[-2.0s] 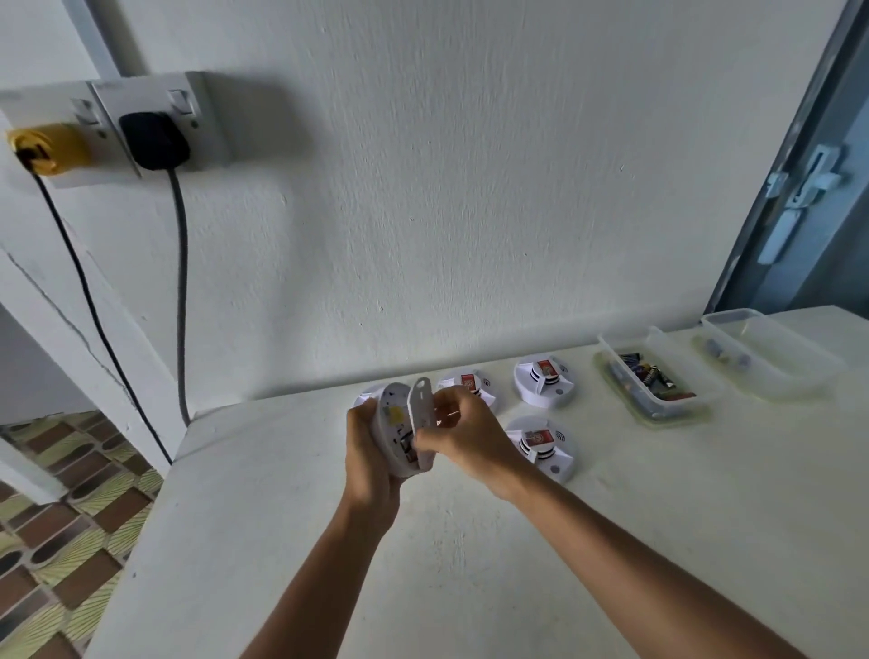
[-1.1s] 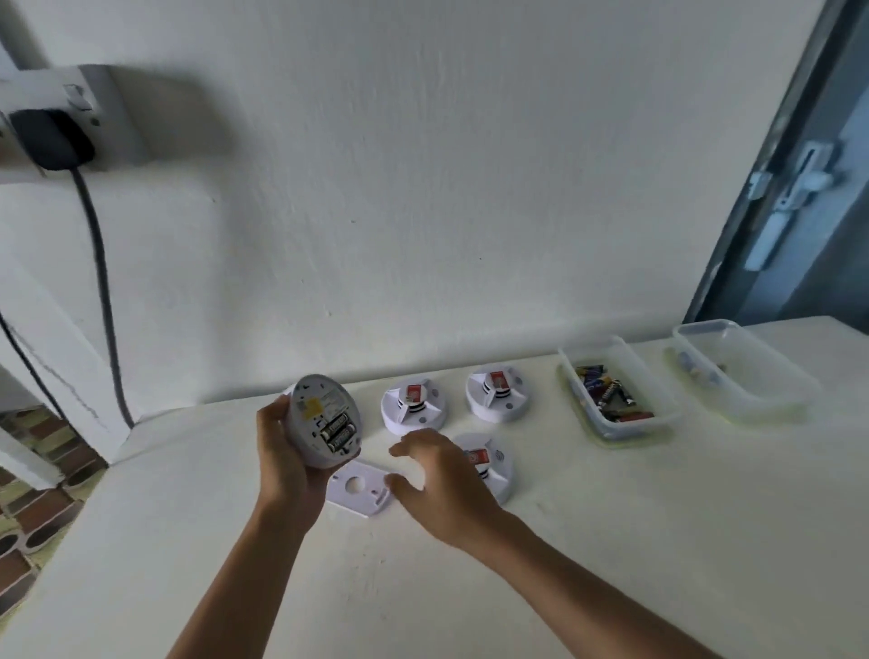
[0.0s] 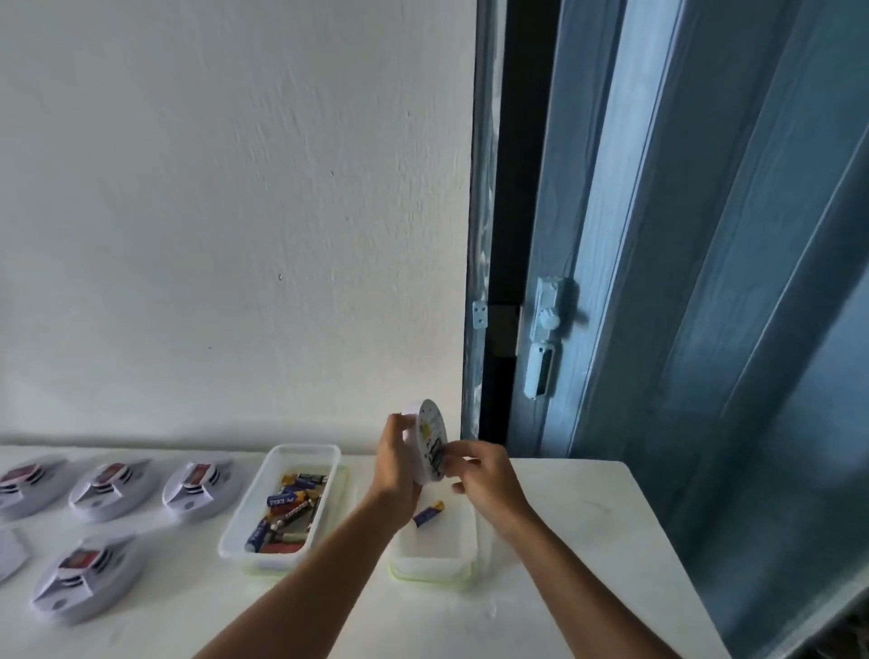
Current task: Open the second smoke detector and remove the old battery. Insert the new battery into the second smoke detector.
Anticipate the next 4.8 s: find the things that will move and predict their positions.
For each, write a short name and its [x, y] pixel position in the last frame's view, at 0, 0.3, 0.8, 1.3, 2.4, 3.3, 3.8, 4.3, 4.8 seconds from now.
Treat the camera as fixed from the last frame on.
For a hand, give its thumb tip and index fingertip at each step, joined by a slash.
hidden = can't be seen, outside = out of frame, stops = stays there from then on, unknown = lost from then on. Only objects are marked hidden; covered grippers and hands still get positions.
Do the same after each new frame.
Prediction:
round white smoke detector: [426, 440] [430, 412] [436, 402] [400, 412] [395, 407] [350, 446] [218, 465] [206, 462] [179, 431]
black Eveready AA battery: hidden hidden hidden hidden hidden hidden hidden [252, 472] [192, 437]
left hand: [412, 416]/[441, 435] [424, 396]/[437, 400] [449, 410]/[440, 383] [405, 408]/[410, 395] [385, 383]/[401, 387] [341, 420]/[355, 431] [186, 441]/[232, 437] [169, 442]/[218, 435] [137, 414]/[198, 399]
right hand: [444, 462]/[434, 456] [433, 438]/[433, 438] [452, 424]/[450, 419] [418, 436]/[416, 431] [399, 430]/[396, 413] [413, 462]/[403, 450] [309, 492]/[295, 481] [260, 471]/[254, 463] [208, 440]/[198, 416]

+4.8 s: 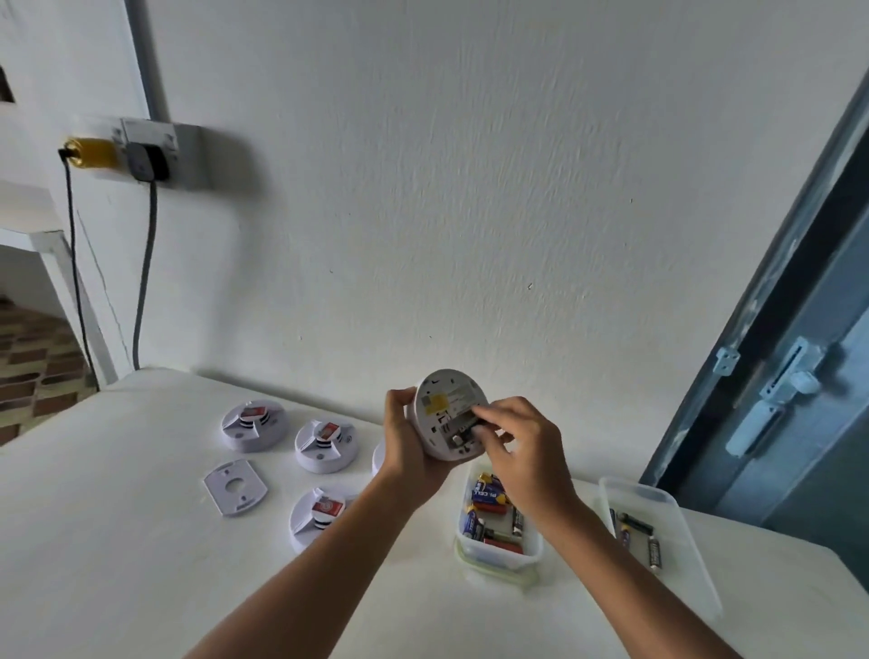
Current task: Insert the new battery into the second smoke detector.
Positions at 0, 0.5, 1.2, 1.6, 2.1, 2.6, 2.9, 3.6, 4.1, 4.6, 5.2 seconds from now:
round white smoke detector: [449, 414] [450, 400] [441, 440] [432, 452] [437, 456] [445, 451] [445, 451] [449, 423] [451, 434] [453, 436] [455, 444]
black Eveready AA battery: [466, 424] [465, 425] [451, 461] [440, 474] [446, 478] [447, 470] [449, 465] [452, 451] [453, 463] [452, 468] [456, 475]
black Eveready AA battery: hidden hidden hidden hidden hidden [461, 456] [456, 460] [453, 437] [455, 449] [448, 454] [461, 460]
left hand: [417, 390]/[465, 388] [418, 378]/[464, 376] [417, 412]/[442, 415] [411, 430]/[444, 432] [415, 433]/[439, 433] [427, 427]/[460, 432] [421, 425]/[457, 431] [419, 386]/[478, 399] [420, 389]/[486, 411] [419, 390]/[486, 412] [420, 400]/[485, 418]
right hand: [479, 429]/[474, 406] [483, 454]/[486, 391] [521, 477]/[493, 475] [492, 501]/[503, 511] [476, 537]/[489, 522] [460, 469]/[474, 462] [445, 466]/[459, 446] [449, 446]/[458, 410] [451, 473]/[458, 411] [456, 444]/[460, 410] [458, 476]/[459, 416]

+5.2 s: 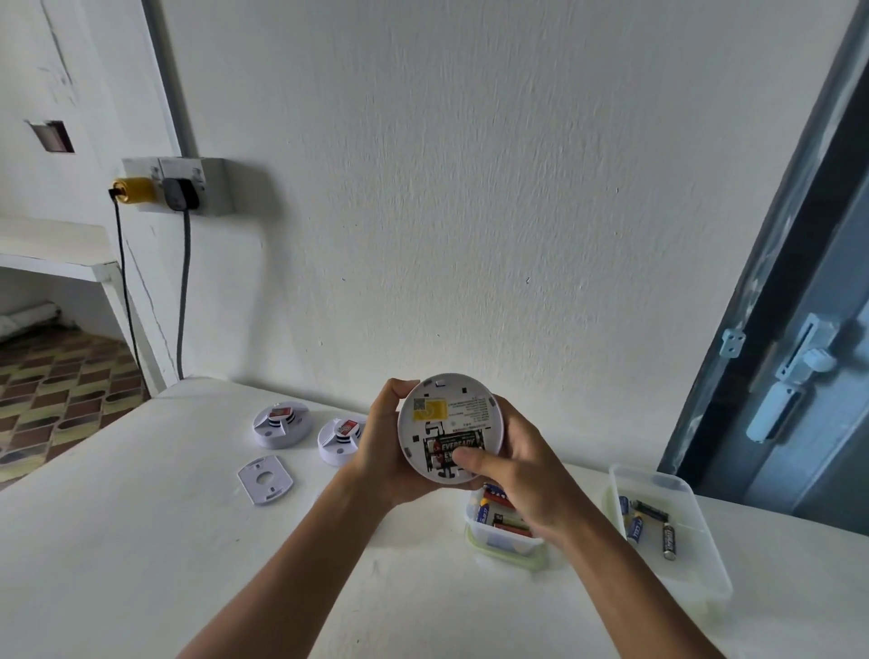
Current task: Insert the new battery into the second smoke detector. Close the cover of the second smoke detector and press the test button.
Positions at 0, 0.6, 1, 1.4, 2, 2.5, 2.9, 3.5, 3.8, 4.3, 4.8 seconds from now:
round white smoke detector: [449, 428] [433, 465] [273, 453] [147, 495] [151, 491] [139, 492] [149, 493] [137, 496] [161, 493] [214, 505] [212, 514]
white detector cover plate: [265, 480] [265, 480] [256, 477] [249, 475] [197, 475] [170, 485] [166, 487] [176, 491] hidden hidden hidden
black Eveready AA battery: [451, 457] [438, 494] [292, 469] [167, 503] [165, 499] hidden hidden hidden hidden hidden hidden
black Eveready AA battery: [455, 443] [440, 478] [286, 459] [160, 495] [159, 495] hidden hidden hidden hidden hidden hidden
left hand: [418, 389]/[477, 404] [403, 431]/[454, 437] [229, 444]/[263, 434] [112, 484]/[182, 477] [123, 471]/[189, 462] [117, 471]/[178, 466] [127, 470]/[184, 466] [114, 476]/[175, 469] [161, 464]/[179, 458] [181, 501]/[190, 486] [179, 512]/[195, 493]
right hand: [451, 457]/[452, 402] [440, 496]/[433, 446] [323, 446]/[331, 431] [233, 489]/[248, 472] [172, 488]/[200, 439] [145, 499]/[158, 472] [121, 491]/[161, 479] [135, 486]/[171, 479] [174, 466]/[167, 477] [201, 531]/[238, 483] [180, 552]/[241, 473]

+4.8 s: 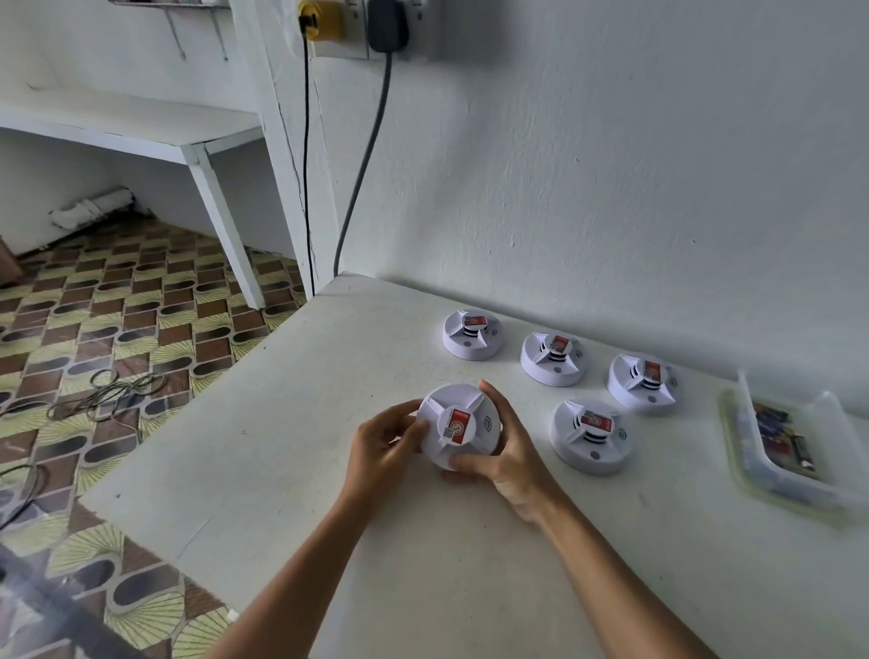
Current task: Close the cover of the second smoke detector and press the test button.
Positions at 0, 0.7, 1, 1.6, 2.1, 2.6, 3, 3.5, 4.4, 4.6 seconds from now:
right hand: [444, 465]/[472, 386] [444, 465]/[466, 391] [445, 467]/[466, 392] [448, 462]/[463, 393] [451, 463]/[461, 395] stops

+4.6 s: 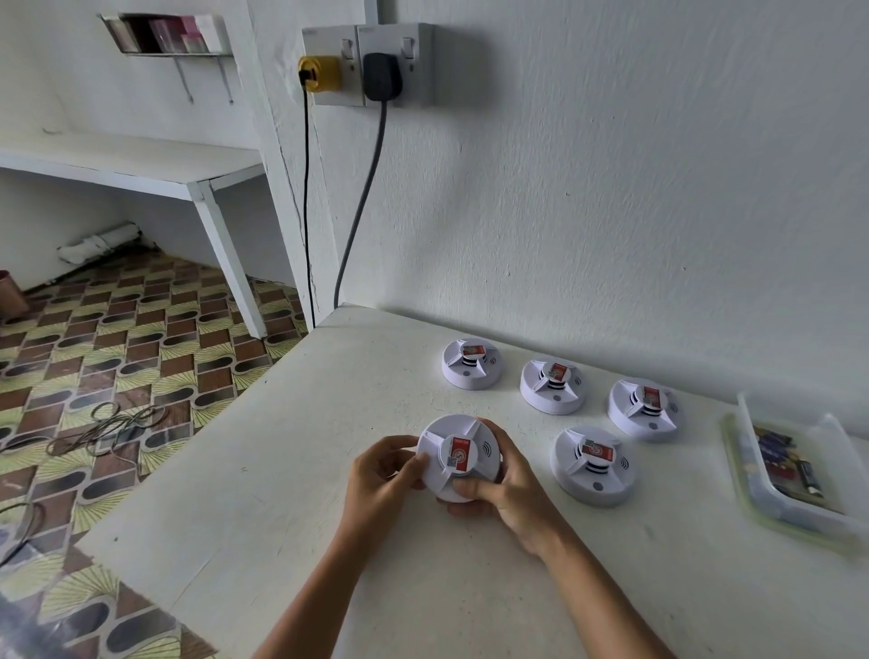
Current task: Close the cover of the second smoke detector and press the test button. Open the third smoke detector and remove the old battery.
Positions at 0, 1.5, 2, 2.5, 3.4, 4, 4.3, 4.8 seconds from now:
round white smoke detector: [459, 457] [423, 424] [424, 446] [396, 418] [517, 388] outside outside outside
white detector cover plate: hidden [434, 417] [433, 441] [486, 397] [515, 425] [535, 444] stops
black Eveready AA battery: hidden hidden hidden [423, 420] [545, 390] outside outside outside
black Eveready AA battery: hidden hidden hidden [413, 416] [534, 386] outside outside outside
left hand: [423, 458]/[425, 446] [411, 378]/[454, 410] [424, 396]/[463, 445] [376, 382]/[431, 405] [499, 352]/[547, 363] outside outside outside
right hand: [451, 489]/[456, 429] [419, 459]/[425, 393] [436, 473]/[429, 406] [470, 401]/[480, 383] [586, 396]/[568, 374] outside outside outside

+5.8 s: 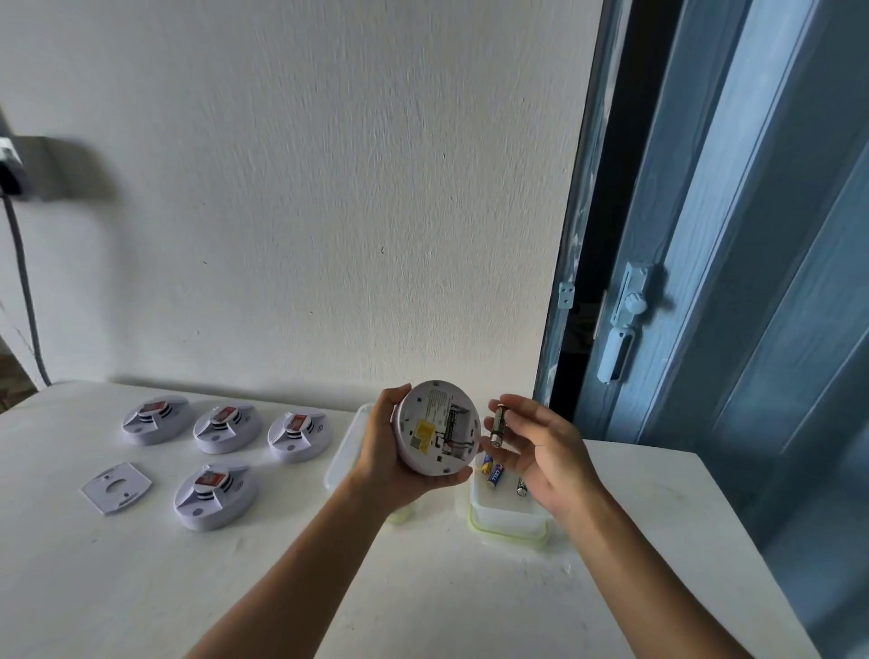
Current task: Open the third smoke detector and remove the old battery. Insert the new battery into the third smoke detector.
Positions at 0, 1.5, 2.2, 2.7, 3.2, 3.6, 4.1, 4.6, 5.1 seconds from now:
round white smoke detector: [437, 428] [447, 426] [455, 424] [444, 425] [434, 432] [435, 427] [439, 427] [440, 418] [445, 420]
black Eveready AA battery: [498, 425] [474, 428] [479, 428] [471, 430] [464, 432] [458, 433] [460, 436] [465, 421] [470, 427]
black Eveready AA battery: [451, 425] [462, 425] [469, 424] [478, 419] [488, 413] [495, 409] [474, 411] [455, 418] [460, 422]
left hand: [418, 390]/[464, 402] [423, 387]/[471, 400] [434, 386]/[478, 406] [438, 392]/[473, 410] [427, 398]/[467, 416] [420, 393]/[463, 412] [419, 390]/[466, 409] [419, 380]/[462, 400] [438, 377]/[476, 410]
right hand: [502, 418]/[496, 402] [470, 413]/[481, 409] [472, 438]/[475, 412] [467, 440]/[450, 416] [455, 447]/[443, 423] [509, 385]/[492, 400] [490, 399]/[476, 398] [449, 442]/[475, 400] [435, 449]/[457, 393]

